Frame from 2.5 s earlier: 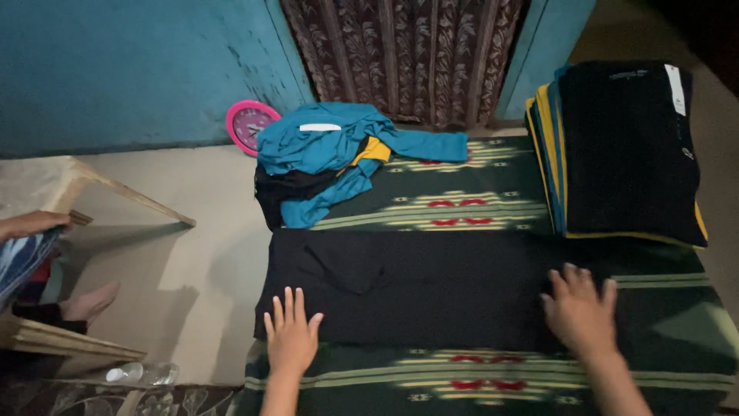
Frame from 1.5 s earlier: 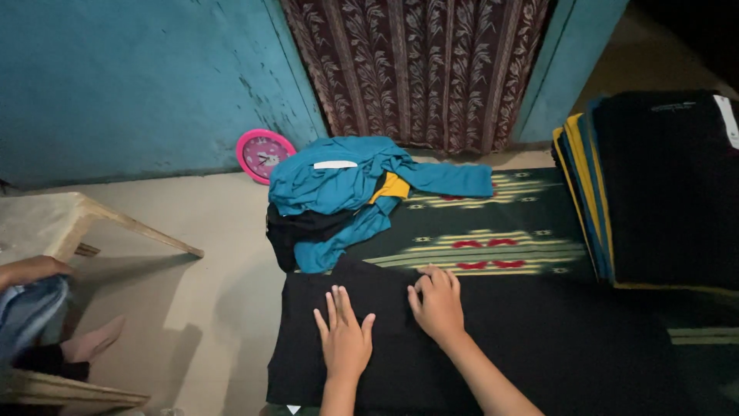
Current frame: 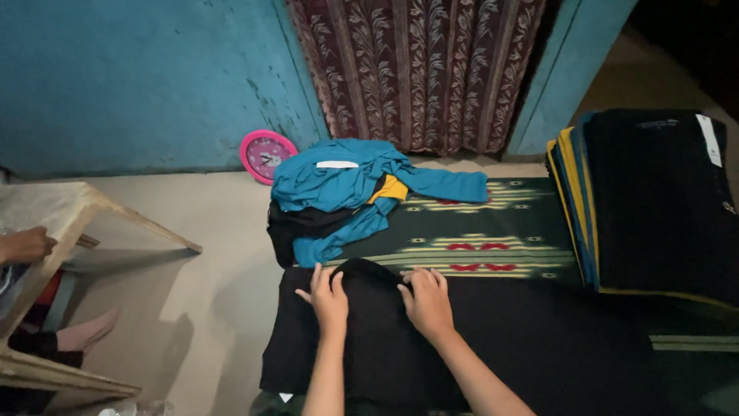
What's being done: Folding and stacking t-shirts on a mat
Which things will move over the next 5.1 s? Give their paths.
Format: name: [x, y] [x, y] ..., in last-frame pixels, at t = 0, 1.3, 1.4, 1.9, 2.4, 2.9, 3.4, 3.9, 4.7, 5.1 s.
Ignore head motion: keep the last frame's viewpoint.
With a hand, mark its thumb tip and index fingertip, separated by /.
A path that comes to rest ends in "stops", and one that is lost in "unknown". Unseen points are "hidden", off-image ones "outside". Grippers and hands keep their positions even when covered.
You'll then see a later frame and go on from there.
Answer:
black H&M t-shirt: [462, 337] [458, 346] [460, 345] [460, 345] [460, 345] [460, 345] [475, 350] [456, 349] [370, 328] [366, 327]
left hand: [341, 273]/[337, 272] [325, 354]/[324, 333] [345, 350]/[334, 327] [362, 342]/[335, 315] [360, 339]/[336, 313] [443, 334]/[413, 307] [462, 336]/[437, 308] [565, 351]/[554, 333] [313, 304]/[309, 296] [306, 297]/[298, 302]
right hand: [398, 287]/[407, 285] [368, 365]/[355, 349] [358, 362]/[348, 335] [391, 364]/[388, 327] [585, 348]/[597, 315] [616, 323]/[632, 317] [627, 337]/[643, 326] [581, 346]/[585, 335] [553, 363]/[565, 332] [559, 360]/[568, 332]

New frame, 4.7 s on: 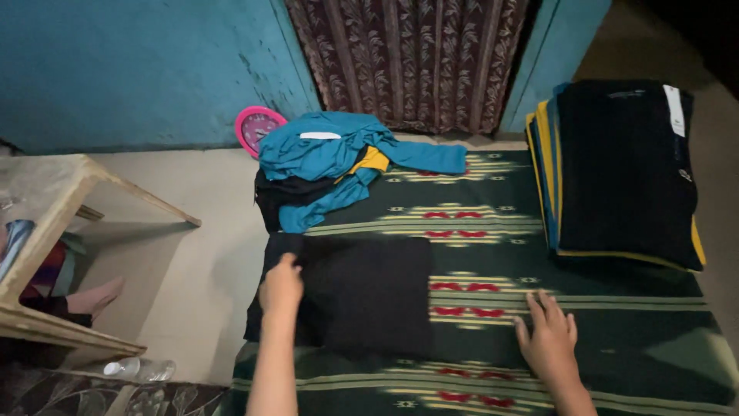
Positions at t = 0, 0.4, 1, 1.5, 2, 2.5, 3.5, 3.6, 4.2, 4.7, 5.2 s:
black H&M t-shirt: [350, 294] [346, 292] [342, 290] [339, 293] [327, 293] [327, 293] [327, 293] [327, 293] [335, 296] [336, 305] [447, 316]
left hand: [296, 270]/[293, 263] [290, 264]/[283, 269] [272, 263]/[266, 262] [262, 298]/[256, 267] [384, 289]/[375, 261] [380, 290]/[369, 267] [308, 261]/[291, 244] [313, 272]/[292, 255] [285, 309]/[269, 295] [399, 306]/[392, 281] [522, 324]/[511, 291]
right hand: [519, 326]/[532, 298] [524, 323]/[534, 297] [522, 321]/[531, 297] [525, 321]/[533, 298] [477, 311]/[476, 285] [379, 272]/[396, 245] [384, 279]/[399, 250] [382, 297]/[400, 267] [401, 309]/[421, 319] [408, 309]/[422, 314] [542, 321]/[561, 317]

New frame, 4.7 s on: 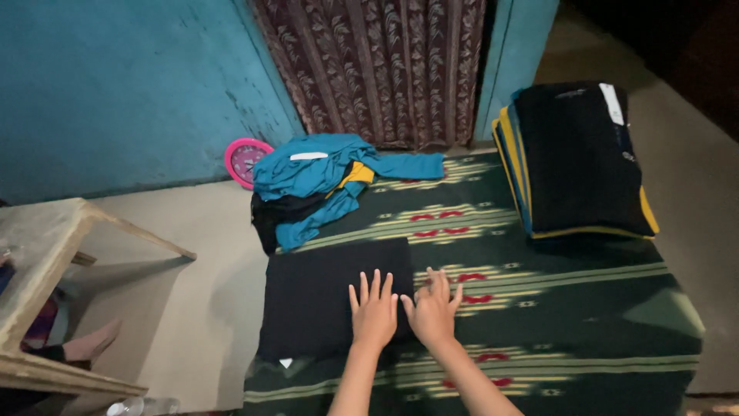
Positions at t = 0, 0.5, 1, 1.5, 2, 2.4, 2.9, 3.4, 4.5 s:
black H&M t-shirt: [338, 298] [441, 296] [439, 290] [439, 290] [439, 290] [432, 292] [432, 295] [462, 190] [443, 271]
left hand: [396, 299]/[388, 276] [510, 299]/[497, 270] [423, 322]/[403, 294] [443, 275]/[432, 251] [379, 268]/[370, 252] [377, 267]/[367, 255] [362, 274]/[357, 265] [337, 184]/[349, 174] [374, 230]/[373, 235]
right hand: [406, 301]/[419, 304] [528, 296]/[544, 290] [473, 293]/[478, 262] [449, 266]/[448, 238] [455, 249]/[452, 228] [466, 240]/[466, 225] [491, 237]/[494, 224] [590, 211]/[581, 203] [514, 302]/[526, 298]

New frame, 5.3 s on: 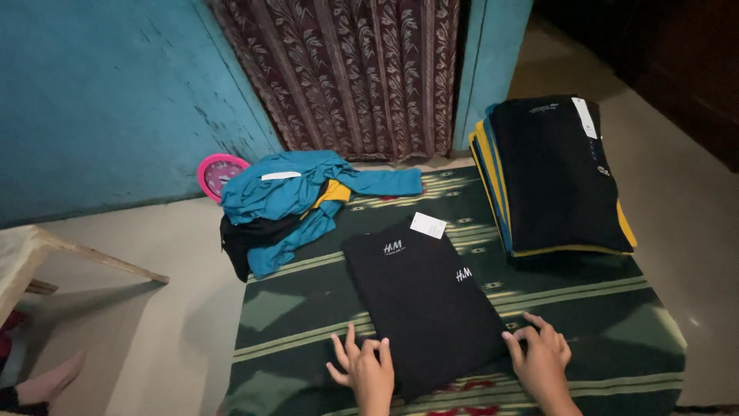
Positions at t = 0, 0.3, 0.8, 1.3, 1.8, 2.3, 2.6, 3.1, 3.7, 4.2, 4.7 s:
left hand: [385, 346]/[384, 353] [382, 348]/[379, 355] [387, 263]/[367, 243] [379, 263]/[360, 246] [375, 264]/[357, 249] [373, 266]/[349, 248] [371, 267]/[347, 250] [356, 268]/[342, 269] [355, 268]/[346, 272] [357, 276]/[348, 272] [362, 255]/[355, 260]
right hand: [506, 340]/[516, 343] [504, 345]/[512, 338] [427, 265]/[425, 241] [426, 246]/[430, 224] [416, 242]/[429, 240] [421, 243]/[426, 225] [420, 243]/[425, 226] [428, 247]/[447, 239] [429, 250]/[443, 235] [434, 251]/[441, 232] [487, 237]/[479, 232]

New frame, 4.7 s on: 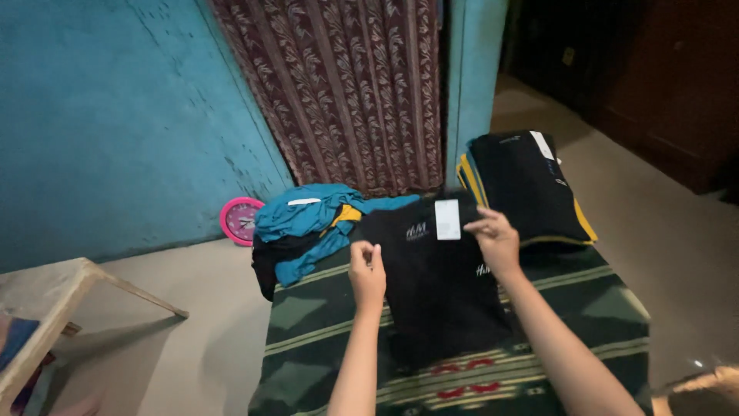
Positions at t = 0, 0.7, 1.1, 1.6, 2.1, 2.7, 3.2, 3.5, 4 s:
black H&M t-shirt: [433, 281] [528, 194] [548, 183] [556, 162] [551, 159] [535, 196] stops
left hand: [378, 247]/[372, 251] [461, 163]/[462, 154] [483, 170]/[483, 149] [493, 162]/[491, 123] [498, 142]/[499, 115] [499, 162]/[485, 146] [531, 186]/[515, 174] [531, 241]/[514, 224] [376, 341]/[367, 322]
right hand: [475, 231]/[468, 225] [607, 145]/[592, 143] [638, 138]/[621, 136] [647, 118]/[623, 109] [611, 120]/[594, 112] [550, 150]/[556, 136] [529, 162]/[543, 144] [533, 180]/[549, 166] [527, 279]/[556, 247]

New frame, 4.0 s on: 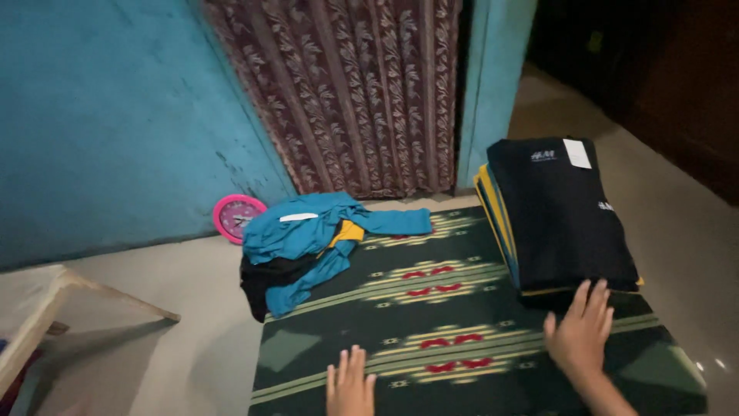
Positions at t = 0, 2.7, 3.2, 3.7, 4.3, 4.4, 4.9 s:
teal t-shirt with white tag: [297, 225] [284, 223] [280, 223] [353, 267] [384, 299] [384, 295] [384, 324]
right hand: [549, 319]/[587, 285] [321, 211]/[323, 204] [338, 213]/[331, 209] [429, 363]/[423, 355] outside/[479, 405] outside/[478, 403] [517, 393]/[509, 376]

